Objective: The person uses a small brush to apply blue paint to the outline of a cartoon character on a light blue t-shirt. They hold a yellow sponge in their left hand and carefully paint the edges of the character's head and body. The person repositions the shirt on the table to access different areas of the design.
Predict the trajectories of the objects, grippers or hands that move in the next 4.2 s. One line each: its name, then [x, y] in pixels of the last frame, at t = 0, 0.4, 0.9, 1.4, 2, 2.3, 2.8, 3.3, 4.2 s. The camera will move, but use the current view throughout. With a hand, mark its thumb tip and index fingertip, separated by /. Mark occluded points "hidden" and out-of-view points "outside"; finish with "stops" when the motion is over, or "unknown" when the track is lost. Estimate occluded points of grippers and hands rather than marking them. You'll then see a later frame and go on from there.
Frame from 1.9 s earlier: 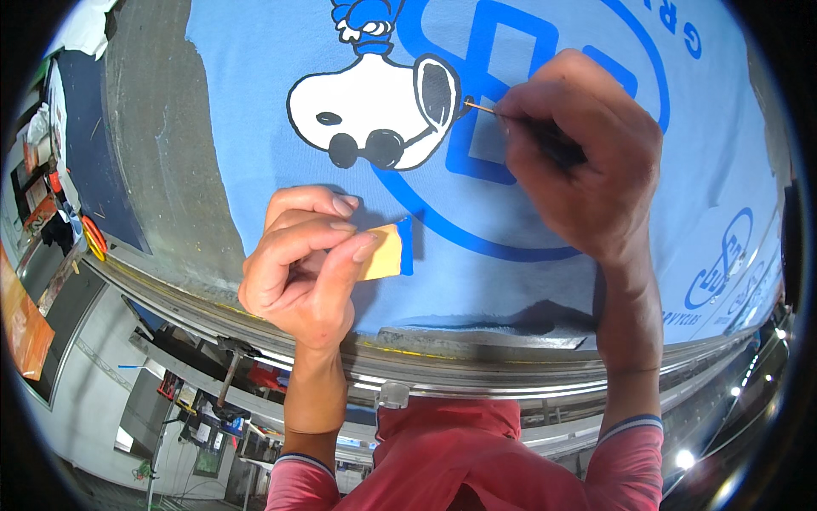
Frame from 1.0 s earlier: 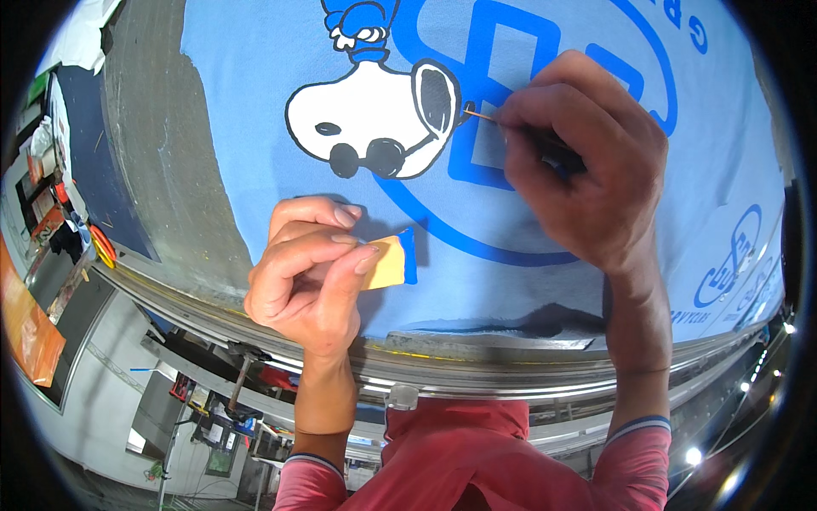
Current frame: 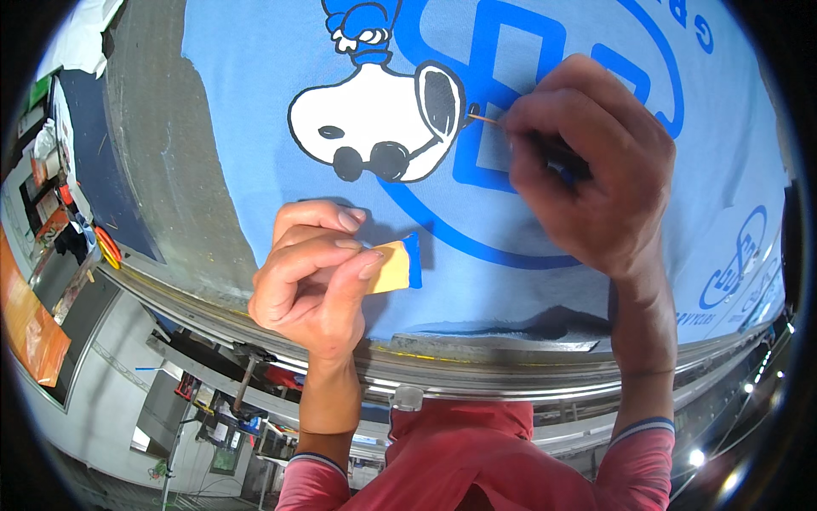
small yellow pad with blue paint on its edge: [394, 264] [388, 253] [392, 248] [392, 249] [392, 253] [391, 254] [392, 254] [391, 255] [323, 304]
thin wooden paint stick: [485, 119] [475, 199] [432, 223] [445, 217] [500, 120] [497, 121] [496, 116] [494, 127] [542, 86]
left hand: [384, 252]/[351, 251] [361, 240]/[341, 234] [375, 234]/[346, 228] [373, 233]/[344, 229] [371, 237]/[342, 233] [370, 238]/[344, 234] [371, 239]/[346, 238] [371, 239]/[346, 238] [283, 284]/[283, 279]
right hand: [534, 128]/[533, 119] [524, 199]/[519, 186] [479, 220]/[473, 215] [500, 207]/[491, 198] [545, 140]/[543, 123] [543, 139]/[541, 123] [543, 136]/[541, 119] [541, 142]/[541, 127] [570, 101]/[571, 94]

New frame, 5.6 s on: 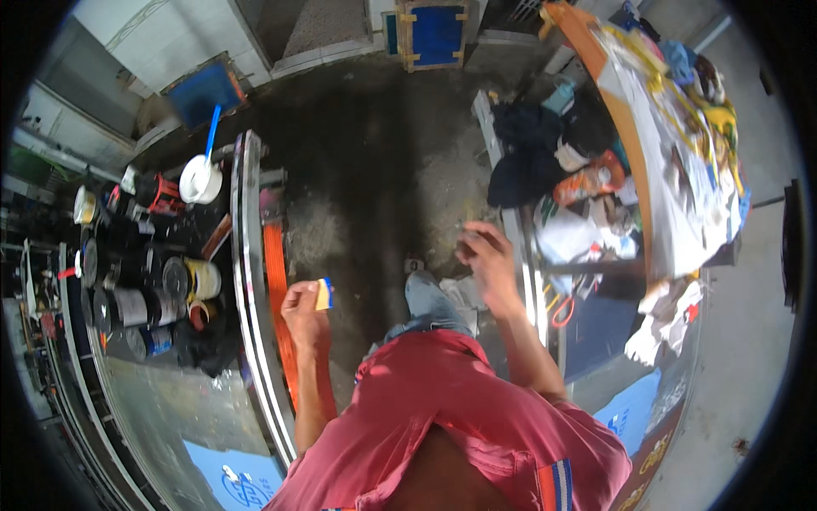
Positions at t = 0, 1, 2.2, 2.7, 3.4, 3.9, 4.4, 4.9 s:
small yellow pad with blue paint on its edge: [323, 294] [220, 56] [86, 169] [76, 203] hidden hidden hidden hidden
left hand: [312, 282]/[312, 282] [212, 59]/[214, 61] [84, 171]/[86, 172] [75, 204]/[76, 205] [87, 229]/[90, 229] [85, 223]/[88, 222] [53, 261]/[55, 261] [54, 254]/[55, 255]
right hand: [472, 233]/[469, 227] [399, 67]/[400, 70] [182, 93]/[185, 93] [91, 181]/[92, 181] [90, 176]/[93, 175] [54, 212]/[56, 213] [30, 203]/[29, 213] [47, 224]/[48, 223]

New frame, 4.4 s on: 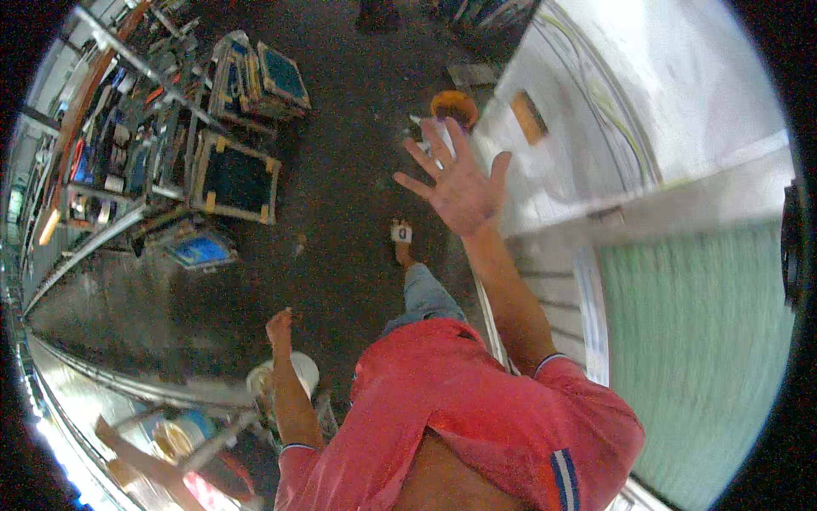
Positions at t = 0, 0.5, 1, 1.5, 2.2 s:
left hand: [281, 305]/[286, 305] [309, 212]/[309, 215] [321, 58]/[325, 62] [411, 15]/[408, 20] [573, 50]/[565, 47]
right hand: [514, 151]/[450, 118] [405, 120]/[408, 121] [404, 66]/[406, 72] [463, 54]/[461, 59] [639, 200]/[637, 201]

